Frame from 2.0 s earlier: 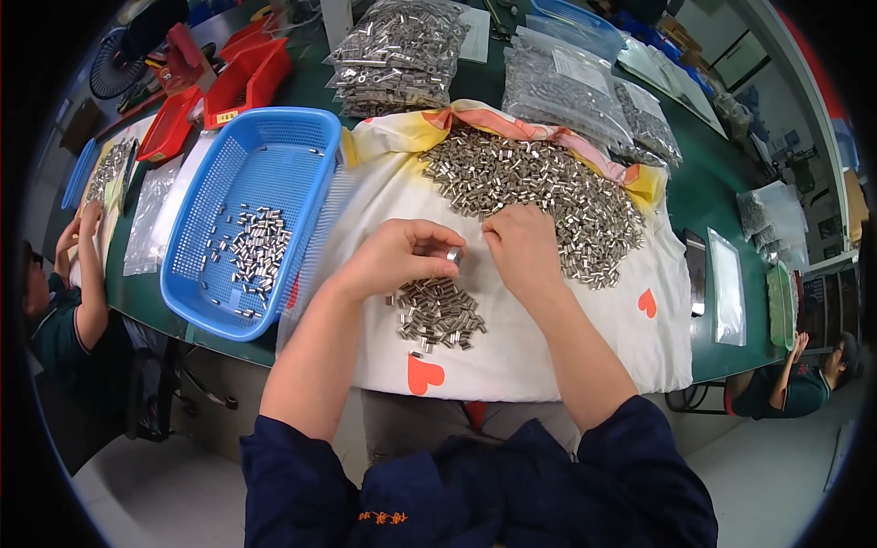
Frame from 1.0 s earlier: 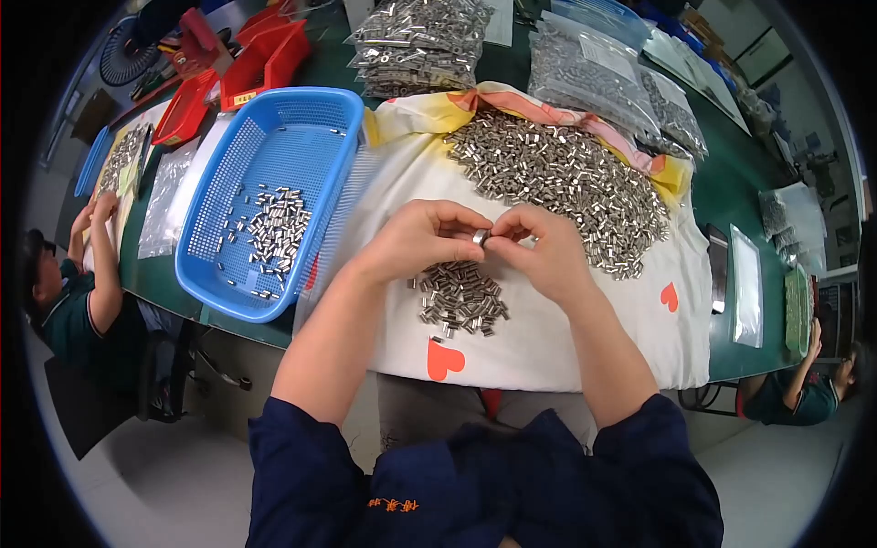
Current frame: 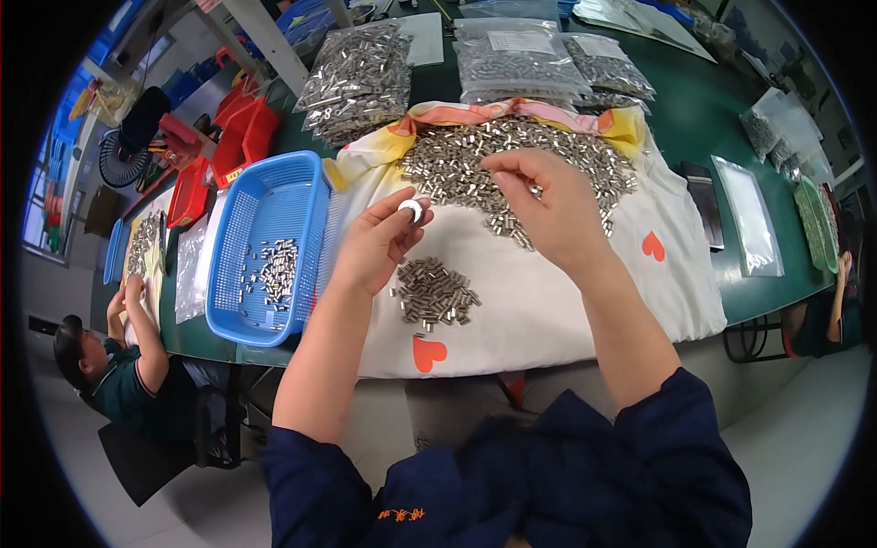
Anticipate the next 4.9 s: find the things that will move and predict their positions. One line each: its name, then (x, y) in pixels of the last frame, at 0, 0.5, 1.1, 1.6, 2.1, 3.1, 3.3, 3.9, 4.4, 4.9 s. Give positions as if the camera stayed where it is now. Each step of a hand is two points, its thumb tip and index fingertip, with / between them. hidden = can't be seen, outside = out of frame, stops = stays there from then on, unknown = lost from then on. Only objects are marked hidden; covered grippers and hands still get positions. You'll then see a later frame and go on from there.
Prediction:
round metal ring gauge: (410, 211) hidden hidden (565, 290) stops
blue plastic basket: (269, 247) (269, 247) (269, 247) (269, 247) (269, 246) (351, 431) (379, 462) (476, 398) (481, 392) (476, 399)
small heap of metal sleeves: (434, 293) (434, 293) (434, 293) (434, 293) (434, 293) (434, 293) (434, 293) (432, 279) (427, 300) (428, 339)
left hand: (410, 209)/(416, 191) (567, 304)/(580, 289) (283, 375)/(307, 334) (390, 462)/(339, 381) (253, 298)/(260, 303) (298, 488)/(304, 468) (313, 496)/(318, 472) (398, 407)/(401, 379) (399, 396)/(401, 367) (390, 400)/(397, 370)
right hand: (508, 178)/(498, 166) (609, 261)/(602, 250) (537, 292)/(479, 329) (418, 352)/(370, 345) (460, 384)/(440, 355) (527, 310)/(501, 302) (502, 299)/(478, 291) (442, 264)/(423, 240) (434, 308)/(410, 281) (445, 357)/(418, 331)

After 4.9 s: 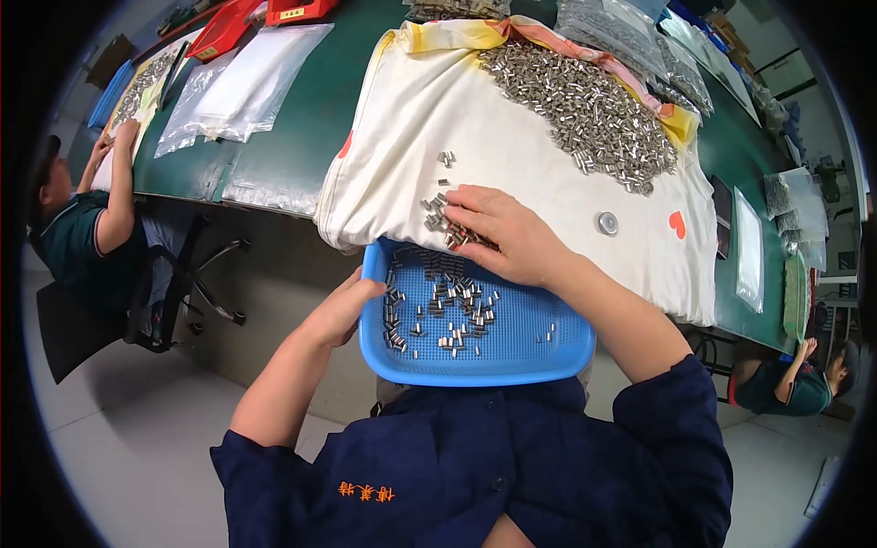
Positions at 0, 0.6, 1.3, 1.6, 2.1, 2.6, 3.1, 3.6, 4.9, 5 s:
round metal ring gauge: (607, 223) (607, 223) (607, 223) (607, 223) (607, 223) (607, 223) (607, 223) (607, 223) (510, 158) (506, 156)
blue plastic basket: (477, 311) (476, 310) (466, 306) (440, 320) (290, 368) (230, 190) (316, 78) (317, 86) stops
left hand: (383, 288)/(391, 261) (383, 288)/(394, 260) (373, 286)/(382, 260) (346, 326)/(352, 302) (225, 425)/(234, 401) (154, 296)/(175, 257) (236, 144)/(248, 144) (281, 191)/(265, 147) (504, 147)/(513, 155) (501, 146)/(510, 155)
right hand: (467, 250)/(450, 211) (446, 291)/(417, 263) unknown

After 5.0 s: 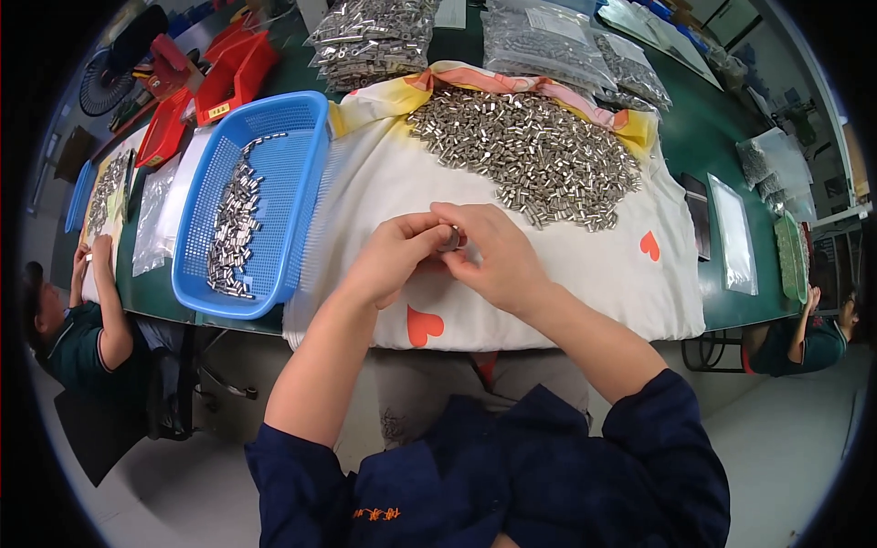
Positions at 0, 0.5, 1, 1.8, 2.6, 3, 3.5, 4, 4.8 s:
round metal ring gauge: (451, 237) (506, 219) (426, 208) (480, 220) (447, 195) (449, 205) (453, 211) (447, 199) (447, 195)
left hand: (445, 225)/(458, 227) (450, 256)/(453, 239) (417, 200)/(437, 185) (475, 242)/(480, 217) (444, 207)/(446, 180) (446, 218)/(452, 192) (448, 228)/(459, 198) (443, 216)/(452, 188) (445, 210)/(448, 185)
right hand: (452, 254)/(437, 207) (506, 233)/(516, 181) (450, 209)/(436, 155) (486, 180)/(481, 175) (460, 202)/(460, 193) (462, 207)/(465, 197) (485, 187)/(487, 182) (485, 186)/(484, 184) (463, 202)/(462, 197)

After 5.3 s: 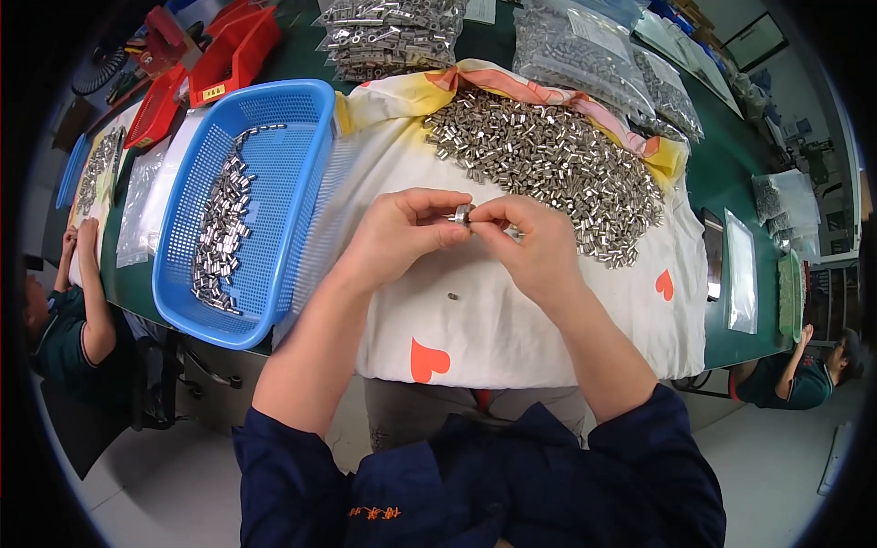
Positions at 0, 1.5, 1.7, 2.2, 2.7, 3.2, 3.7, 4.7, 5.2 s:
round metal ring gauge: (462, 215) (462, 218) (459, 217) (466, 264) (459, 223) (466, 222) (465, 250) (463, 220) (460, 233)
left hand: (461, 233)/(466, 202) (461, 235)/(466, 206) (459, 233)/(464, 205) (463, 278)/(475, 252) (462, 240)/(468, 212) (463, 237)/(465, 209) (461, 265)/(470, 236) (461, 237)/(465, 207) (461, 249)/(465, 219)
right hand: (486, 225)/(487, 217) (480, 231)/(482, 225) (481, 233)/(481, 224) (517, 214)/(521, 207) (500, 215)/(503, 211) (480, 235)/(483, 228) (522, 210)/(525, 206) (481, 232)/(483, 226) (486, 231)/(488, 216)

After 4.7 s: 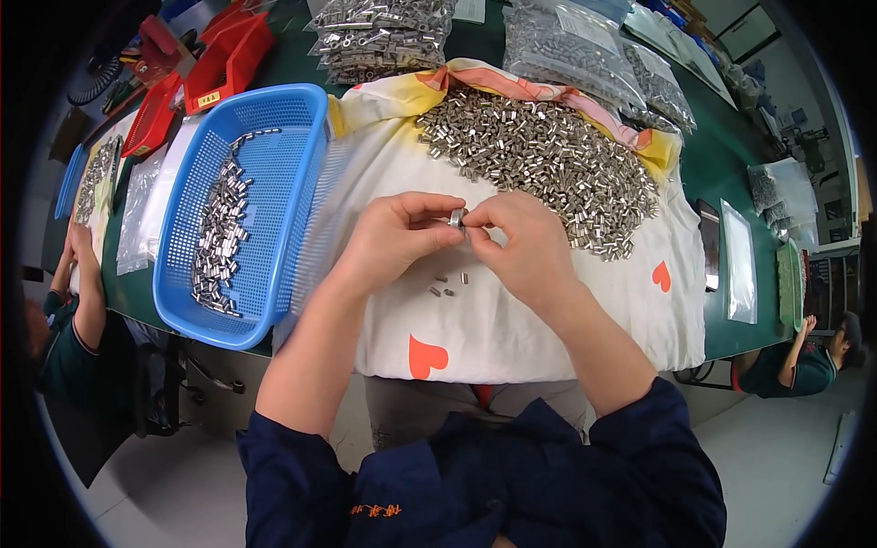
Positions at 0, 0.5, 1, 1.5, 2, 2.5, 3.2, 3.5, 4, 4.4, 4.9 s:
round metal ring gauge: (456, 218) (454, 230) (461, 240) (453, 220) (453, 213) (464, 240) (457, 216) (454, 227) (463, 240) (452, 219) (454, 217)
left hand: (454, 234)/(458, 205) (454, 246)/(458, 216) (459, 260)/(467, 231) (451, 234)/(457, 206) (455, 230)/(458, 204) (462, 257)/(472, 230) (456, 235)/(457, 206) (455, 241)/(458, 214) (460, 257)/(469, 232) (449, 235)/(455, 204) (452, 232)/(455, 204)
right hand: (474, 228)/(475, 222) (478, 227)/(480, 213) (509, 223)/(515, 222) (485, 223)/(481, 218) (473, 229)/(474, 219) (498, 203)/(504, 201) (472, 228)/(475, 219) (474, 231)/(476, 218) (501, 208)/(503, 205) (478, 218)/(478, 211) (476, 226)/(476, 221)

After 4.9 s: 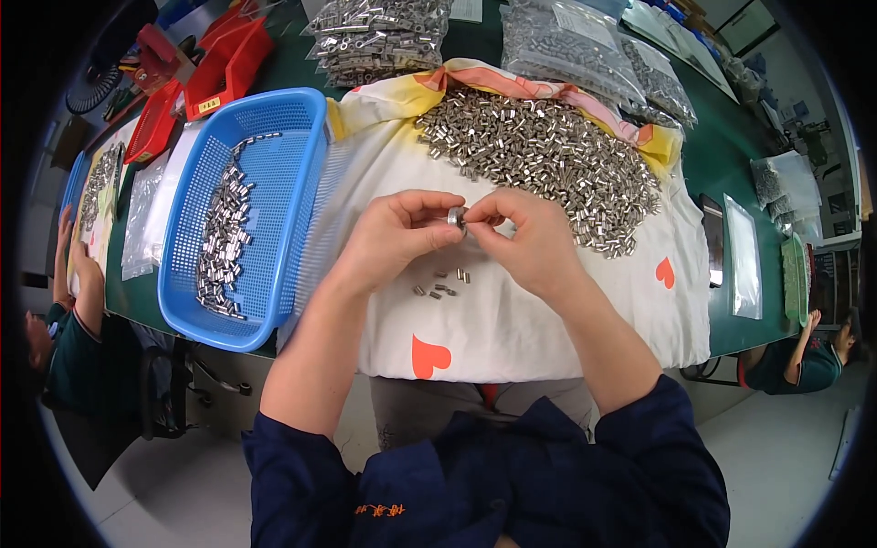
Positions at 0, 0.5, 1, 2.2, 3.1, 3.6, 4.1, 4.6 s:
round metal ring gauge: (456, 216) (459, 226) (463, 233) (459, 229) (454, 215) (456, 210) (468, 234) (466, 230)
left hand: (455, 232)/(458, 203) (458, 240)/(462, 212) (462, 250)/(470, 223) (460, 244)/(463, 216) (457, 234)/(461, 207) (455, 227)/(459, 198) (468, 250)/(470, 224) (462, 249)/(469, 222)
right hand: (479, 224)/(479, 220) (479, 226)/(478, 215) (508, 202)/(513, 199) (477, 232)/(475, 218) (484, 211)/(482, 205) (475, 223)/(473, 214) (481, 203)/(481, 186) (484, 190)/(482, 184)

